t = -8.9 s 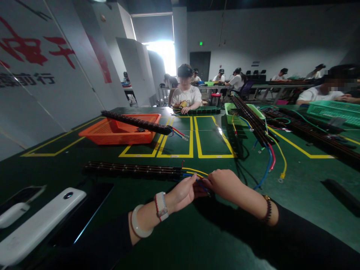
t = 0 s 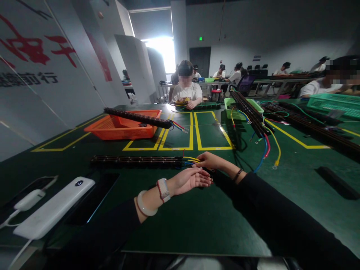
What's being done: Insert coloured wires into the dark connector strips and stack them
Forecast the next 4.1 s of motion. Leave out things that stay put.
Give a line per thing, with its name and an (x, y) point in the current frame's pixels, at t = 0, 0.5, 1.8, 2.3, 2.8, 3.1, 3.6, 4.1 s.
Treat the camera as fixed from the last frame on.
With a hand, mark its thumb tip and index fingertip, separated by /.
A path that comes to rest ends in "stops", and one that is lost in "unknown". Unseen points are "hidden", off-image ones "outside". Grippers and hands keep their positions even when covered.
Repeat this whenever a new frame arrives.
left hand: (202, 169)/(209, 176) (200, 165)/(211, 177) (195, 160)/(199, 163) (195, 158)/(200, 162) (196, 159)/(203, 164) (195, 160)/(201, 165) stops
right hand: (192, 167)/(197, 168) (194, 163)/(196, 167) (198, 167)/(202, 163) (201, 168)/(205, 168) (202, 159)/(210, 163) (205, 157)/(210, 160) (200, 171)/(205, 171) (204, 164)/(211, 167)

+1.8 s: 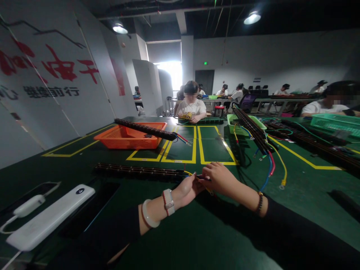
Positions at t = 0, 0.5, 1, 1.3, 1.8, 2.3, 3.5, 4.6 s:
dark connector strip with yellow and blue wires: (142, 173) (142, 173) (142, 173) (142, 173) (142, 173) (142, 173) (142, 173) (143, 158)
left hand: (198, 173)/(202, 176) (198, 171)/(203, 176) (199, 172)/(207, 178) (198, 173)/(205, 179) (199, 172)/(202, 177) (198, 172)/(203, 177) (204, 173)/(207, 185) (211, 185)/(206, 202)
right hand: (201, 181)/(205, 177) (204, 182)/(208, 183) (205, 172)/(214, 177) (208, 170)/(214, 174) (203, 186)/(208, 185) (207, 178)/(214, 182) (207, 178)/(201, 175) (188, 162)/(185, 152)

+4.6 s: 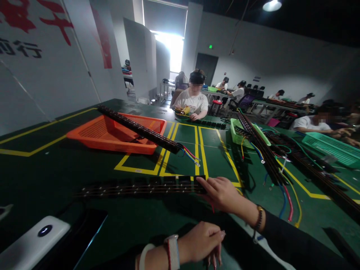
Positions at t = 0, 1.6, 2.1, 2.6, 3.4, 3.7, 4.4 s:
dark connector strip with yellow and blue wires: (143, 188) hidden (245, 130) stops
dark connector strip with red, yellow and blue wires: (141, 130) (141, 130) (141, 130) (136, 128) (133, 129) (121, 153) (122, 184)
left hand: (228, 232)/(220, 251) (226, 235)/(213, 243) (224, 232)/(213, 243) (225, 237)/(219, 248) (226, 240)/(217, 252) (223, 238)/(218, 252) (225, 236)/(219, 251)

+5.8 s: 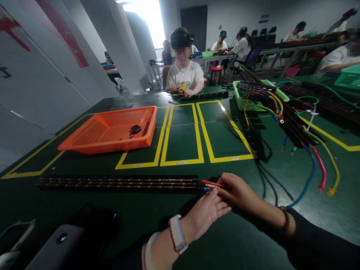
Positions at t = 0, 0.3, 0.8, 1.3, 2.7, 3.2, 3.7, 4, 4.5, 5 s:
left hand: (219, 189)/(228, 189) (219, 187)/(224, 181) (213, 177)/(226, 174) (212, 178)/(228, 179) (214, 180)/(232, 186) (218, 181)/(236, 190) (220, 182)/(230, 186) (220, 182)/(229, 187) (219, 181)/(226, 181) (217, 179)/(227, 183)
right hand: (217, 188)/(219, 190) (218, 186)/(216, 188) (215, 187)/(213, 185) (217, 187)/(216, 186) (223, 186)/(225, 190) (221, 175)/(224, 178) (224, 182)/(225, 178) (227, 190)/(237, 192) (227, 178)/(233, 182) (225, 176)/(233, 179)

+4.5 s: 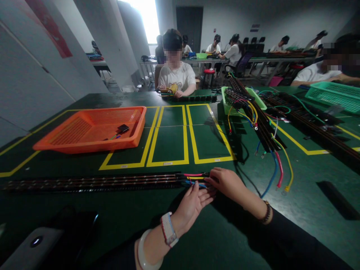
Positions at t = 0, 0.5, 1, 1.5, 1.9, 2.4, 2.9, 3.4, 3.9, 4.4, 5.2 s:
left hand: (199, 182)/(206, 181) (198, 180)/(207, 183) (197, 179)/(208, 182) (204, 185)/(210, 194) (207, 189)/(209, 200) (206, 187)/(210, 196) (194, 178)/(204, 181) (193, 178)/(199, 184) (194, 178)/(200, 183) (192, 177)/(207, 186) (199, 181)/(206, 183)
right hand: (207, 178)/(213, 182) (206, 176)/(213, 179) (209, 186)/(217, 189) (208, 181)/(214, 185) (204, 179)/(207, 170) (198, 183)/(200, 178) (200, 183)/(200, 185) (200, 187)/(196, 187) (198, 187)/(194, 183) (203, 183)/(209, 187) (202, 175)/(207, 183)

